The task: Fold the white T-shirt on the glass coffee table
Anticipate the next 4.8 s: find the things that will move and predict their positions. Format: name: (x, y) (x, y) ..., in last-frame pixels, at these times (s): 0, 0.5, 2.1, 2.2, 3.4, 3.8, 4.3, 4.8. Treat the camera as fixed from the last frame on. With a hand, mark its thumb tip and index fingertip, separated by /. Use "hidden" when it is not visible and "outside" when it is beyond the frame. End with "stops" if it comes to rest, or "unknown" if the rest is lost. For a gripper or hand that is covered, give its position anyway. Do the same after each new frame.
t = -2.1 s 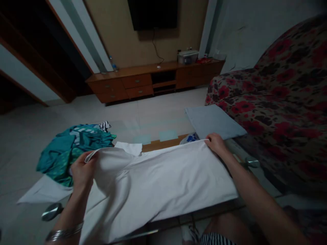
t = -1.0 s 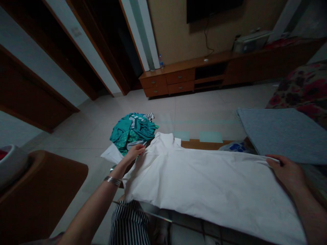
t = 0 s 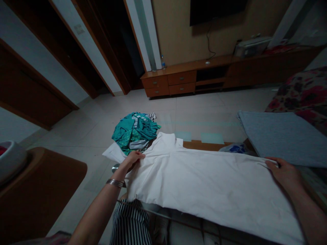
white T-shirt: (203, 182) (203, 182) (196, 186) (195, 185) (198, 184) stops
left hand: (146, 155)/(142, 157) (148, 155)/(148, 157) (144, 153)/(142, 153) (146, 149)/(145, 150) (178, 147)/(182, 147) (177, 149)/(176, 151) (179, 149)/(178, 150) (176, 145)/(176, 146)
right hand: (267, 163)/(266, 161) (267, 163)/(265, 161) (279, 170)/(274, 166) stops

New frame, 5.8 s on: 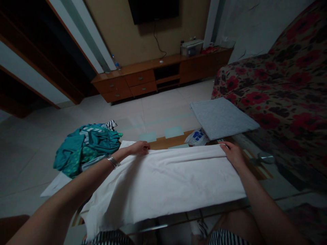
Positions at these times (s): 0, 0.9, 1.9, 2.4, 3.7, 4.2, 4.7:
white T-shirt: (168, 182) (167, 182) (138, 197) (138, 201) outside outside (167, 197)
left hand: (146, 152)/(148, 151) (148, 154)/(143, 155) (85, 169)/(86, 168) (43, 170)/(52, 159) unknown
right hand: (222, 145)/(219, 144) (222, 145)/(220, 143) (288, 158)/(274, 146) unknown

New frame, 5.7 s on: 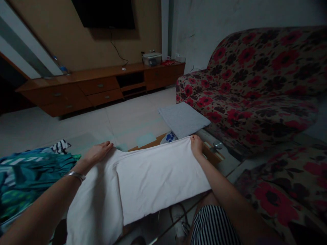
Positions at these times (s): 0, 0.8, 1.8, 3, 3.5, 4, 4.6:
white T-shirt: (146, 180) (143, 175) (142, 195) (143, 194) (147, 206) (141, 217) (135, 229)
left hand: (110, 148)/(110, 149) (139, 190)/(139, 178) outside outside outside outside outside
right hand: (192, 138)/(192, 137) (224, 182)/(222, 182) (181, 203)/(182, 196) (211, 183)/(216, 181) (222, 178)/(226, 176) unknown

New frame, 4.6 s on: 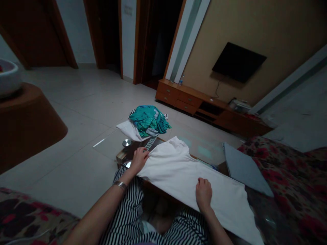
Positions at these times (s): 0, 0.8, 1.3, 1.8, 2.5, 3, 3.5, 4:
white T-shirt: (186, 178) (185, 173) (184, 170) (183, 175) (186, 173) (184, 170) stops
left hand: (148, 156)/(151, 154) (150, 156)/(149, 156) (148, 156)/(153, 155) (148, 156)/(146, 157) (155, 167)/(156, 167) (151, 159)/(152, 160) (152, 160)/(153, 162) (148, 161)/(150, 162)
right hand: (199, 181)/(198, 181) (174, 142)/(174, 140) (186, 146)/(184, 144) (177, 137)/(177, 138) (160, 147)/(160, 146) (159, 140)/(158, 140) stops

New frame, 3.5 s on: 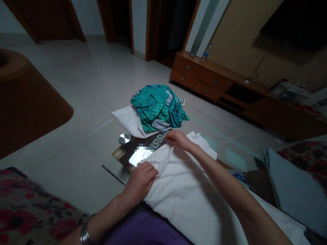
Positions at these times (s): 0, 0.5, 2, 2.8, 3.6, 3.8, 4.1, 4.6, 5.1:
white T-shirt: (209, 204) (209, 202) (206, 201) (202, 195) (210, 206) (208, 202) (204, 200) (207, 203) (205, 195)
left hand: (155, 175)/(157, 177) (150, 175)/(153, 175) (147, 159)/(146, 160) (143, 155)/(140, 151) (157, 177)/(162, 165) (163, 186)/(168, 170) (157, 180)/(159, 166) (200, 134)/(197, 134) (200, 126)/(198, 127)
right hand: (169, 141)/(166, 142) (168, 140)/(166, 140) (168, 143)/(166, 141) (169, 139)/(170, 140) (225, 201)/(222, 187) (226, 206)/(225, 193) (241, 221)/(237, 206) (226, 161)/(222, 158) (213, 145)/(213, 145)

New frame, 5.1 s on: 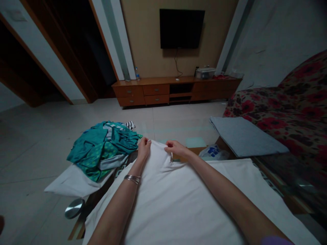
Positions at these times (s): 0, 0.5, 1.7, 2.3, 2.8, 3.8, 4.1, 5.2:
white T-shirt: (184, 201) (182, 205) (183, 202) (191, 199) stops
left hand: (150, 141)/(149, 143) (148, 143)/(149, 143) (143, 144)/(146, 139) (166, 151)/(168, 150) (166, 144)/(168, 141) (165, 149)/(162, 148) (166, 144)/(164, 146) (164, 151)/(166, 149)
right hand: (166, 150)/(166, 150) (169, 155)/(171, 155) (177, 152)/(177, 154) (192, 160)/(193, 159) (193, 159)/(193, 159) (195, 158)/(194, 159) (195, 158)/(194, 159) (195, 161)/(197, 160)

